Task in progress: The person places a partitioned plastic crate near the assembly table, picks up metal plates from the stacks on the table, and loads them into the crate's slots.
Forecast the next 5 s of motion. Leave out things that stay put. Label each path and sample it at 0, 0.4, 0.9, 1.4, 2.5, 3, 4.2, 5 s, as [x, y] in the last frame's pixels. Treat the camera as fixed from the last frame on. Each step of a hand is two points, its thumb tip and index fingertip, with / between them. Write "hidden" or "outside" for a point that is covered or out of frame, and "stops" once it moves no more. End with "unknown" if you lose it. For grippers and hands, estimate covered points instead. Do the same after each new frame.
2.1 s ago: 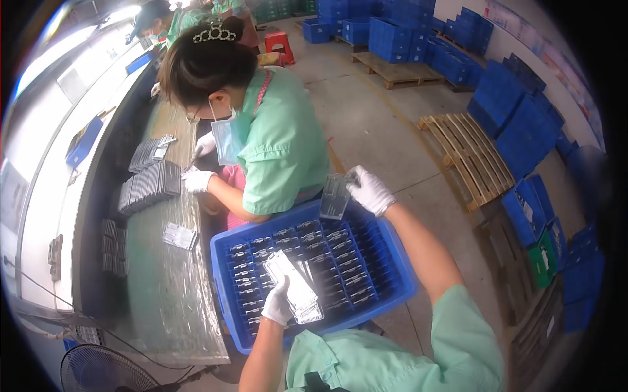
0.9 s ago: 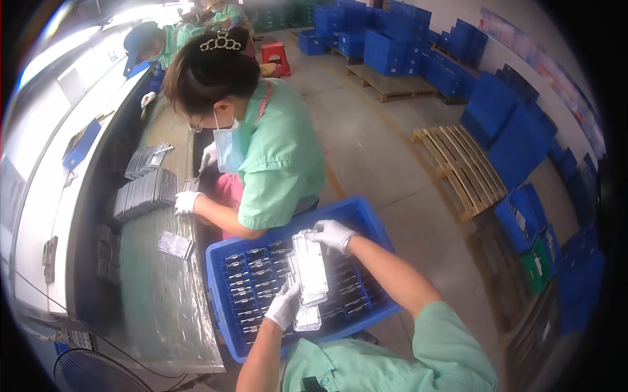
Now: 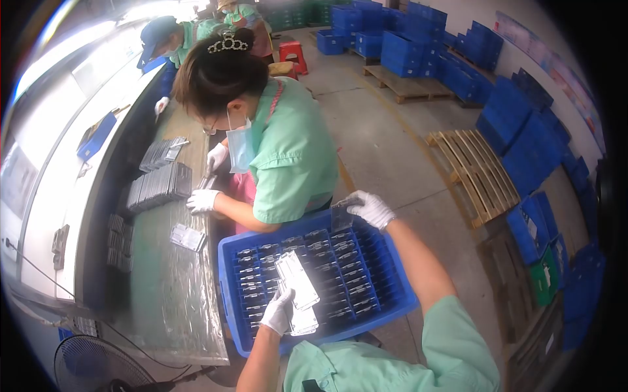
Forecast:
small stack of metal plates: [297, 291] [304, 288] [320, 295] [312, 298] [314, 292] [317, 289] [329, 298] [273, 313]
metal plate: hidden hidden hidden hidden [355, 259] [366, 218] hidden hidden
left hand: [292, 291]/[292, 281] [299, 286]/[300, 278] [315, 281]/[316, 273] [307, 285]/[308, 277] [309, 280]/[315, 277] [311, 280]/[315, 276] [318, 286]/[317, 284] [259, 296]/[261, 294]
right hand: [348, 209]/[348, 204] [344, 218]/[341, 201] [354, 226]/[356, 223] [352, 232]/[356, 225] [359, 243]/[358, 237] [374, 214]/[373, 207] [389, 219]/[387, 212] [313, 248]/[313, 244]

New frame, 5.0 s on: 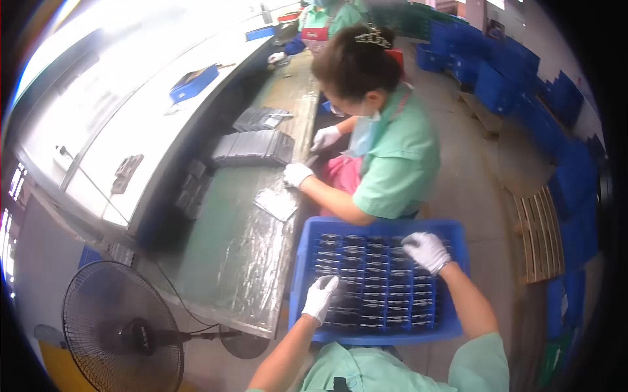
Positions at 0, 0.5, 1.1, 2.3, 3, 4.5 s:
thick stack of metal plates: [189, 199] [189, 199] [190, 202] [192, 235] [219, 250] [246, 261]
left hand: [335, 279]/[335, 278] [199, 242]/[205, 245] [163, 202]/[178, 200] [186, 234]/[198, 230] [199, 240]/[222, 239] [216, 264]/[233, 251]
right hand: [405, 247]/[405, 243] [262, 252]/[263, 247] [200, 204]/[200, 200] [201, 241]/[212, 235] [220, 226]/[237, 240] [246, 245]/[257, 237]

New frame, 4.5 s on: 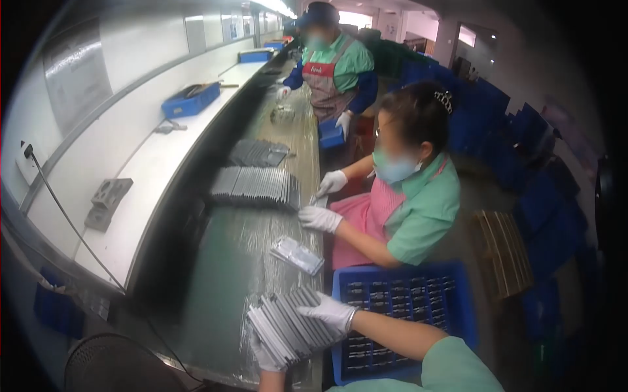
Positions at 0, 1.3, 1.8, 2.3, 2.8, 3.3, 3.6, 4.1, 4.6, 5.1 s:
thick stack of metal plates: [292, 325] [298, 332] [315, 335] [327, 339] [327, 339] [332, 339] [334, 338] [334, 338] [329, 336] [322, 337]
metal plate: hidden [394, 297] [478, 271] [469, 281] [453, 286] [428, 287] hidden hidden hidden hidden
left hand: [251, 331]/[267, 313] [260, 335]/[275, 315] [281, 336]/[293, 318] [302, 341]/[300, 323] [304, 338]/[298, 320] [312, 341]/[298, 322] [316, 342]/[297, 323] [321, 343]/[295, 325] [288, 343]/[298, 323] [284, 342]/[293, 322]
right hand: [297, 309]/[297, 296] [391, 294]/[396, 283] [480, 267]/[483, 258] [481, 276]/[479, 270] [469, 279]/[467, 273] [428, 293]/[421, 277] [436, 288]/[428, 272] [466, 285]/[482, 274] [326, 314]/[329, 305] [337, 319]/[335, 301]

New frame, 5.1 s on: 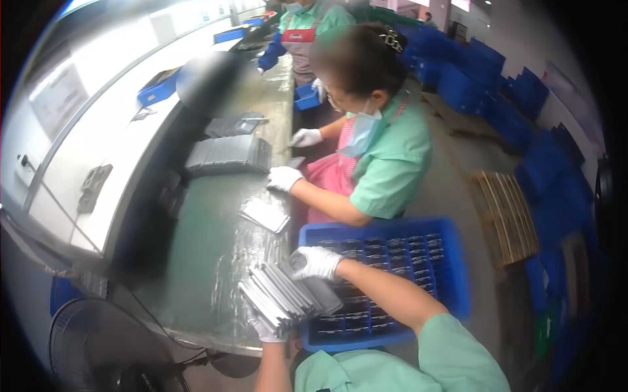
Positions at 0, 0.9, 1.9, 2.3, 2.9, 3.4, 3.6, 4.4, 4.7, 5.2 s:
metal plate: [318, 287] [452, 256] hidden hidden hidden hidden hidden hidden hidden hidden
metal plate: hidden hidden [313, 290] [434, 255] [452, 265] [452, 265] [457, 266] [447, 274] hidden hidden
left hand: [244, 301]/[256, 282] [253, 298]/[266, 278] [245, 302]/[260, 285] [249, 299]/[262, 281] [278, 291]/[278, 273] [287, 289]/[284, 272] [287, 294]/[284, 271] [251, 301]/[263, 282] [248, 300]/[261, 282] [249, 301]/[265, 286]
right hand: [294, 278]/[296, 260] [460, 252]/[459, 247] [292, 266]/[298, 256] [442, 247]/[439, 238] [456, 262]/[450, 254] [464, 261]/[458, 254] [472, 264]/[466, 258] [454, 275]/[446, 266] [365, 272]/[366, 250] [285, 284]/[289, 264]

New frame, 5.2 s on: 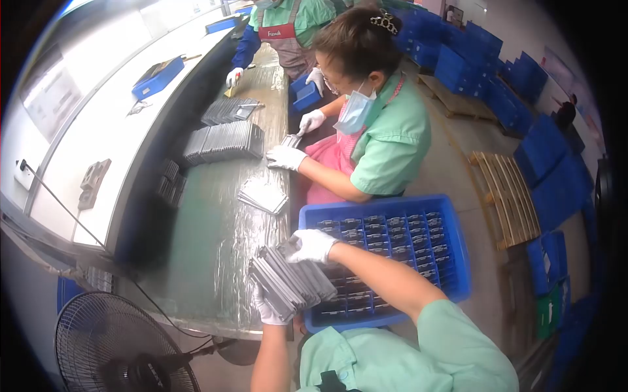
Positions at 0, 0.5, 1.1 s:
thick stack of metal plates: [285, 281] [289, 281] [354, 268]
metal plate: [312, 272] [437, 242] hidden
left hand: [254, 283]/[270, 267] [258, 283]/[271, 265] [326, 267]/[338, 255]
right hand: [290, 263]/[293, 244] [445, 238]/[442, 228] [429, 252]/[430, 236]

